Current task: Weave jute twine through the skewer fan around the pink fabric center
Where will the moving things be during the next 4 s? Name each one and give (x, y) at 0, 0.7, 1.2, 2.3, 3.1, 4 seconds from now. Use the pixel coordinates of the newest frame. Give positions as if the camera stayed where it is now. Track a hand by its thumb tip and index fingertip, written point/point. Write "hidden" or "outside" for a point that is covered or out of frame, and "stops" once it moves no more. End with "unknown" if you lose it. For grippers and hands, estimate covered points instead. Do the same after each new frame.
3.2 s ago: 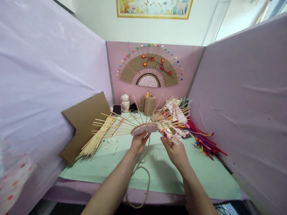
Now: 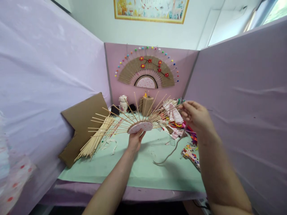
jute twine: (178, 140) (180, 113) (188, 115) (185, 112) (182, 110) (163, 146)
left hand: (142, 129)/(138, 126) (142, 129)/(138, 126) (143, 130)/(140, 127) (144, 130)/(141, 128) (146, 132)/(143, 129) (142, 129)/(139, 127)
right hand: (182, 103)/(184, 105) (179, 89)/(180, 88) (183, 88)/(183, 87) (181, 82)/(182, 80) (175, 81)/(175, 79) (171, 145)/(171, 143)

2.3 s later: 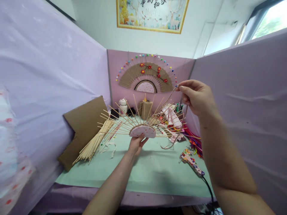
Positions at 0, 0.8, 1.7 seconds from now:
jute twine: (183, 116) (180, 114) (162, 150)
right hand: (179, 88)/(180, 87) (174, 88)/(173, 86) (170, 149)/(170, 147)

